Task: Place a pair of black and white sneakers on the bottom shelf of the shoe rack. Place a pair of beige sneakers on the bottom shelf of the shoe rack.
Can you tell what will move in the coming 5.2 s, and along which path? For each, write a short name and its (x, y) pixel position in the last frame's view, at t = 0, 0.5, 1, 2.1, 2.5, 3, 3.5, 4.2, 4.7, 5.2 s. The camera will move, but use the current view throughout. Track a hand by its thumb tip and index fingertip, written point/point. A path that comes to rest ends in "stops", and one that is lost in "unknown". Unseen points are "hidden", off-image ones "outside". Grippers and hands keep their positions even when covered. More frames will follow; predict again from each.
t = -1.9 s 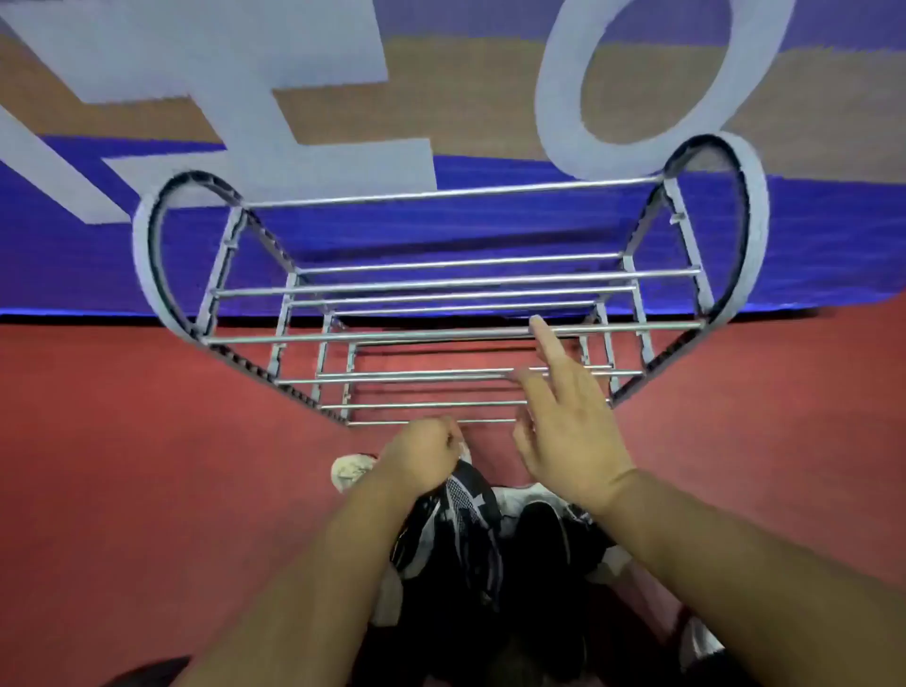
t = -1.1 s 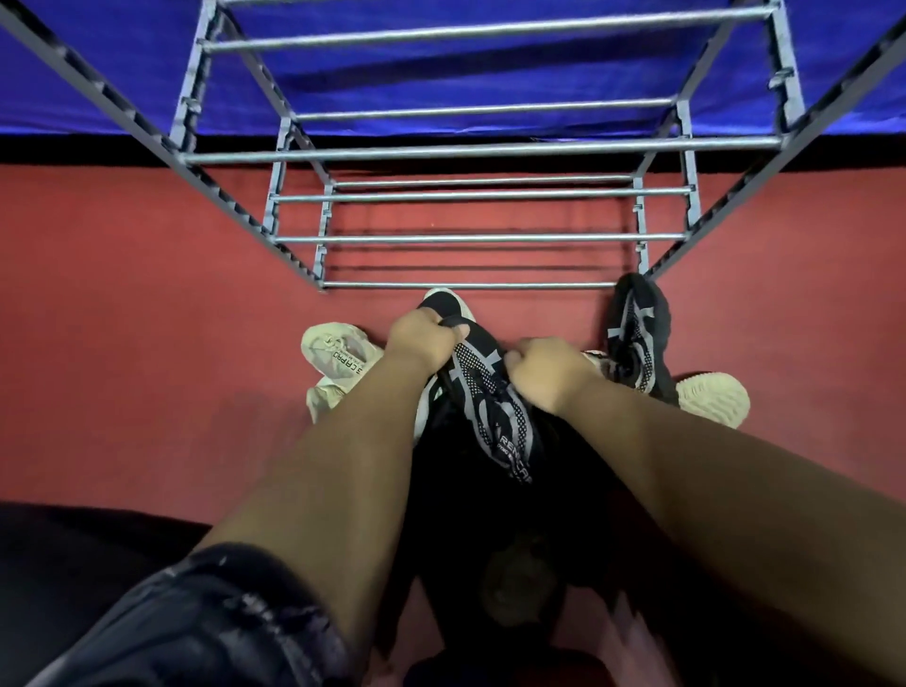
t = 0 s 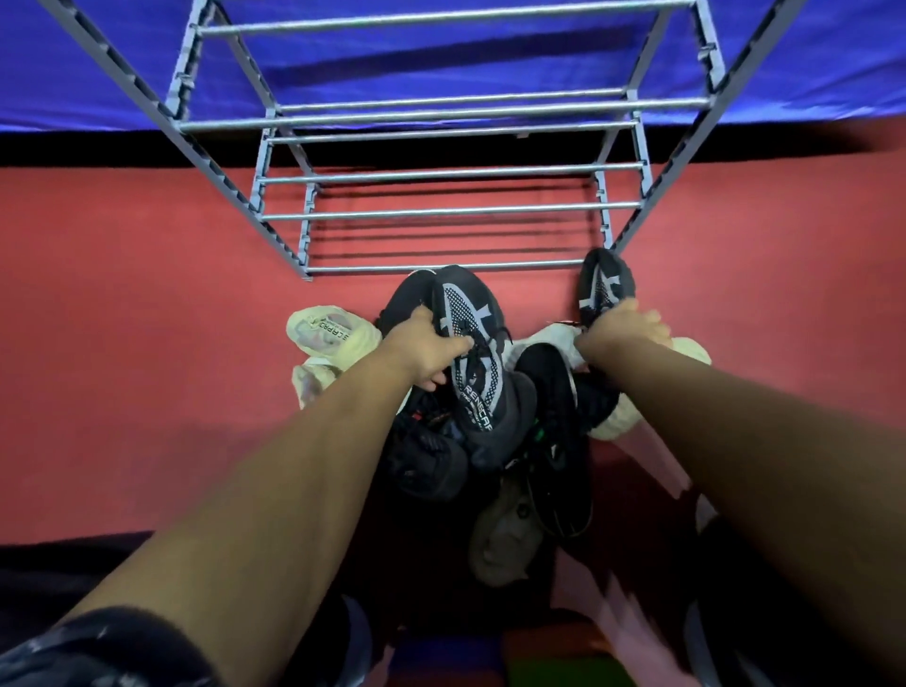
black and white mesh sneaker: (477, 365) (480, 365) (480, 372) (442, 290) (410, 226) (392, 211) (391, 210) (395, 220) stops
black and white mesh sneaker: (606, 295) (544, 288) (418, 302) (369, 287) (343, 228) (340, 205) (342, 210) (343, 224) stops
beige sneaker: (334, 334) (334, 334) (334, 334) (334, 334) (334, 334) (334, 334) (334, 334) (318, 335) (314, 335) (401, 308)
beige sneaker: (314, 381) (314, 381) (314, 381) (314, 381) (314, 381) (314, 381) (314, 381) (310, 415) (300, 427) (315, 361)
left hand: (468, 340)/(440, 326) (450, 334)/(448, 332) (402, 302)/(406, 292) (390, 302)/(371, 317) (355, 243)/(328, 253) (358, 228)/(333, 230) (361, 263)/(325, 243) (319, 359)/(307, 372) (347, 402)/(344, 431) (370, 372)/(332, 370)
right hand: (589, 337)/(625, 322) (572, 290)/(568, 315) (460, 323)/(468, 332) (430, 323)/(456, 294) (402, 247)/(419, 242) (379, 228)/(400, 215) (385, 246)/(408, 263) (336, 329)/(351, 306) (333, 361)/(347, 325) (411, 330)/(437, 301)

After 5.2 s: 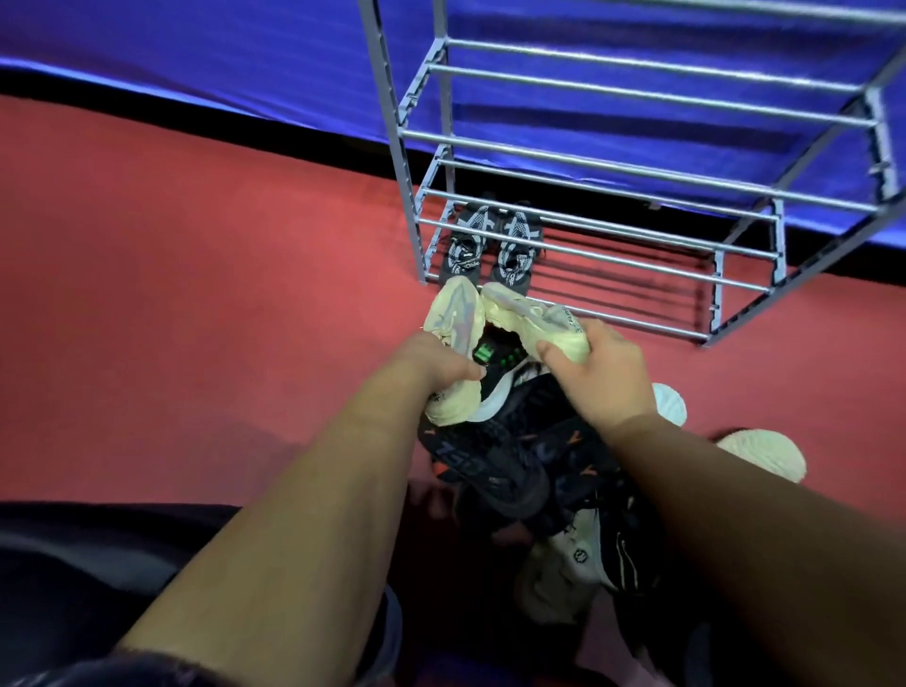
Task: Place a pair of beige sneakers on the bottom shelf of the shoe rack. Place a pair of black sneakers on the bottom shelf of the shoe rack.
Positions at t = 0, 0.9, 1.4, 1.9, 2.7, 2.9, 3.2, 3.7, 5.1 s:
beige sneaker: (535, 323) (640, 309) (663, 270) (683, 274) (689, 275) (687, 283) stops
beige sneaker: (453, 347) (588, 285) (606, 245) (638, 254) (634, 266) stops
black sneaker with green stripes: (495, 368) (495, 368) (495, 368) (495, 368) (495, 368) (495, 368) (502, 357) (533, 366) (575, 338)
left hand: (489, 373)/(447, 363) (590, 314)/(552, 313) (621, 284)/(587, 284) (642, 299)/(621, 275) (569, 303)/(581, 304) (523, 317)/(524, 307) (523, 386)/(504, 368) (500, 381)/(516, 370) (504, 412)/(506, 403)
right hand: (542, 344)/(564, 327) (635, 331)/(657, 334) (654, 293)/(665, 306) (672, 305)/(692, 313) (644, 327)/(678, 313) (586, 348)/(604, 348) (561, 355)/(565, 373) (519, 354)/(543, 371) (571, 360)/(592, 332)

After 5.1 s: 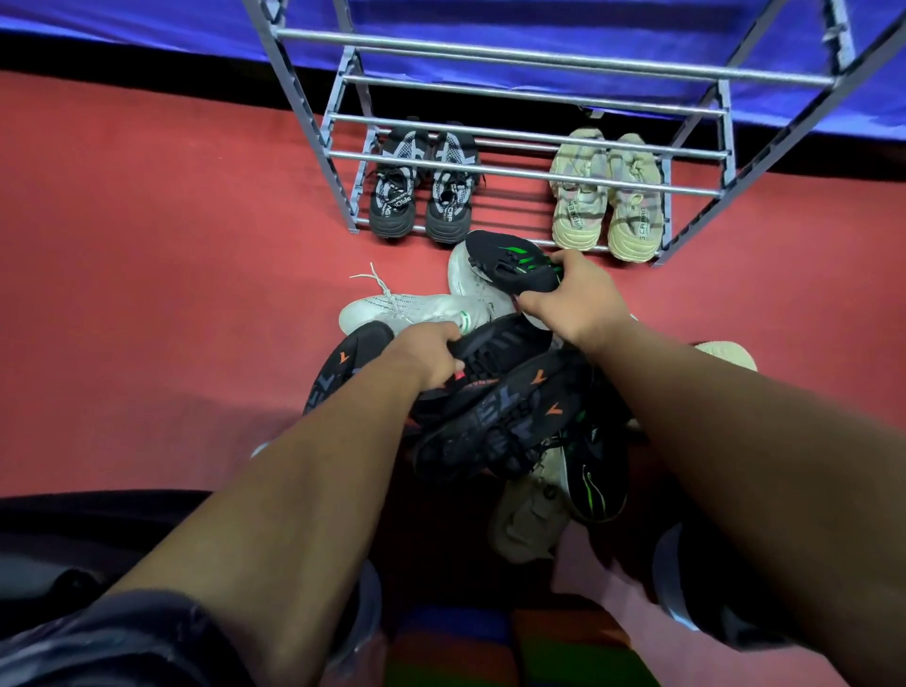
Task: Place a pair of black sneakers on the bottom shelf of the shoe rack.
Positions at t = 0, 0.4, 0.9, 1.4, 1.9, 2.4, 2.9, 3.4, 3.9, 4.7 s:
black sneaker with green stripes: (521, 272) (558, 273) (560, 281) stops
black sneaker with orange marks: (344, 368) (344, 368) (351, 380) (357, 391) (358, 368) (373, 345) (424, 177) (401, 105) (440, 128) (439, 151)
black and red sneaker: (478, 365) (483, 357) (464, 309) (472, 281) (433, 308) (455, 299) (523, 216) (530, 135) (534, 113) (549, 289)
left hand: (457, 362)/(458, 352) (465, 321)/(459, 324) (439, 288)/(455, 293) (359, 355)/(345, 356) (361, 416)/(348, 414) (393, 318)/(385, 325) (432, 225)/(390, 192) (421, 170)/(371, 148) (454, 226)/(439, 173) (436, 219)/(430, 210)
right hand: (520, 297)/(540, 263) (554, 305)/(579, 280) (522, 286)/(539, 322) (433, 350)/(477, 291) (439, 359)/(466, 283) (469, 354)/(499, 292) (517, 284)/(537, 232) (530, 239)/(554, 170) (501, 228)/(552, 178) (569, 343)/(594, 307)

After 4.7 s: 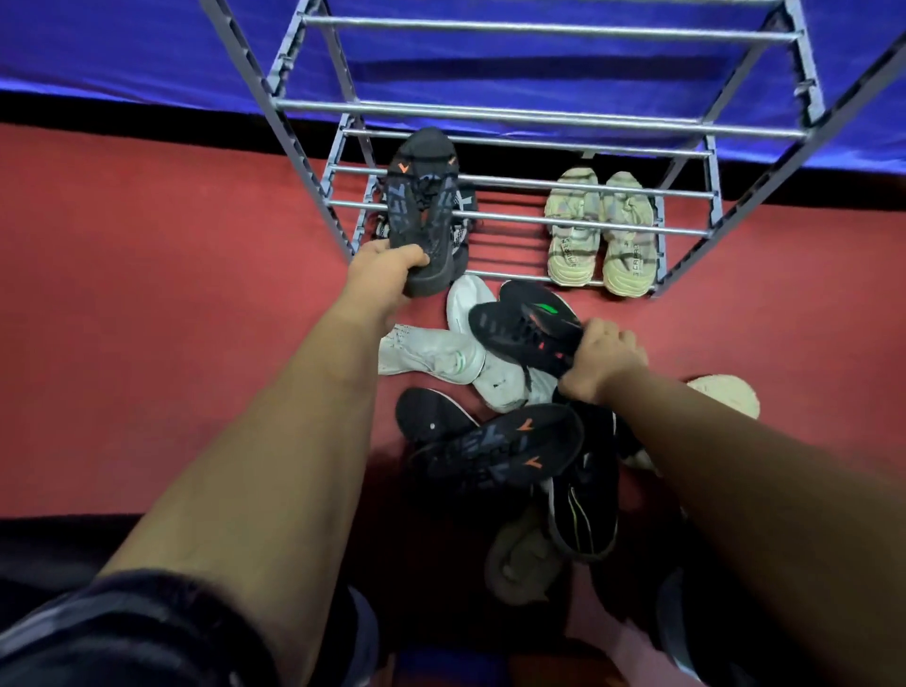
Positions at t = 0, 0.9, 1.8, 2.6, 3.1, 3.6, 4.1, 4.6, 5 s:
black sneaker with orange marks: (423, 210) (427, 235) (431, 218) (371, 185) (371, 174) (383, 139) (387, 146) (379, 142) (376, 147)
black sneaker with orange marks: (498, 449) (504, 330) (507, 323) (481, 260) (476, 182) (470, 143) (465, 152) (440, 149) (439, 154)
left hand: (427, 265)/(423, 255) (414, 301)/(417, 281) (442, 291)/(394, 266) (381, 218)/(361, 230) (391, 200)/(338, 196) (401, 154)/(356, 157) (406, 198)/(352, 173) (387, 196)/(358, 166) (375, 239)/(363, 223)
right hand: (562, 381)/(587, 344) (518, 288)/(557, 257) (464, 354)/(542, 319) (463, 254)/(473, 263) (458, 215)/(491, 186) (458, 182)/(485, 155) (441, 219)/(481, 157) (420, 220)/(445, 159) (468, 208)/(463, 185)

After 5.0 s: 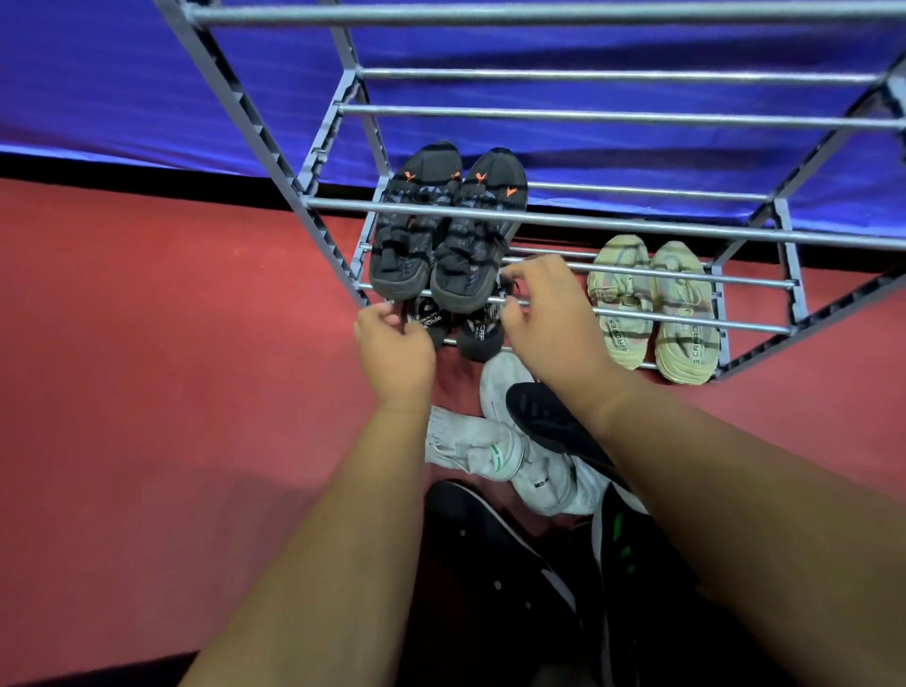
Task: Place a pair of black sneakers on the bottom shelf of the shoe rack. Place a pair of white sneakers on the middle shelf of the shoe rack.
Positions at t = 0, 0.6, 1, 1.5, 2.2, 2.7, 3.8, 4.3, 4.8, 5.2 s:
black and red sneaker: (559, 425) (568, 420) (573, 434) (571, 437) (559, 436) (606, 466) stops
white sneaker with green heel tab: (500, 555) (500, 555) (504, 571) (479, 554) (446, 568) (385, 471) (392, 474) (392, 475) (483, 427) (577, 288)
white sneaker with green heel tab: (467, 443) (467, 443) (467, 443) (467, 443) (467, 443) (448, 444) (484, 405) (477, 407) (594, 382) (717, 282)
left hand: (407, 328)/(395, 310) (490, 479)/(470, 462) (533, 544)/(444, 525) (448, 558)/(454, 541) (428, 558)/(443, 553) (364, 479)/(375, 470) (425, 474)/(379, 501) (414, 507)/(388, 491) (496, 471)/(467, 449) (596, 372)/(534, 336)
right hand: (512, 304)/(507, 278) (589, 481)/(611, 440) (588, 504)/(617, 446) (581, 507)/(618, 455) (537, 499)/(555, 438) (499, 479)/(506, 428) (492, 448)/(515, 385) (484, 451)/(515, 409) (629, 453)/(650, 369) (705, 384)/(761, 327)

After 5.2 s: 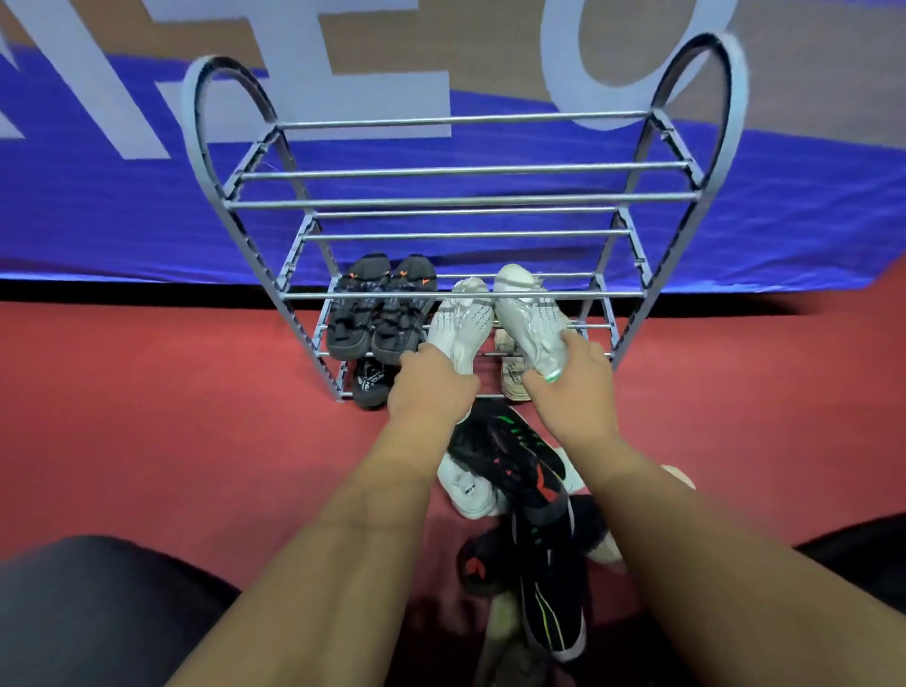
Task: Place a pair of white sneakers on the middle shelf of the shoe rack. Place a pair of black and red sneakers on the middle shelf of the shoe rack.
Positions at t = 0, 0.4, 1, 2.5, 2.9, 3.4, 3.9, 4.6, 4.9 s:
black and red sneaker: (507, 465) (507, 465) (507, 465) (507, 465) (507, 465) (486, 449) (527, 441) (533, 430) (520, 437)
black and red sneaker: (495, 558) (495, 558) (495, 558) (495, 558) (495, 558) (495, 558) (505, 548) (479, 490) (434, 463)
white sneaker with green heel tab: (459, 333) (469, 297) (469, 298) (489, 302) stops
white sneaker with green heel tab: (531, 320) (540, 293) (535, 294) (535, 302) stops
left hand: (470, 378)/(435, 364) (484, 339)/(449, 329) (492, 348)/(456, 317) (508, 344)/(486, 338) (464, 409)/(461, 406) (457, 485)/(444, 465) (482, 580)/(474, 533) (457, 519)/(459, 481) (392, 473)/(410, 435)
right hand: (528, 375)/(558, 343) (535, 338)/(560, 318) (522, 329)/(546, 316) (522, 349)/(551, 324) (534, 403)/(540, 394) (499, 493)/(522, 450) (535, 486)/(566, 450) (527, 456)/(561, 433) (516, 461)/(547, 438)

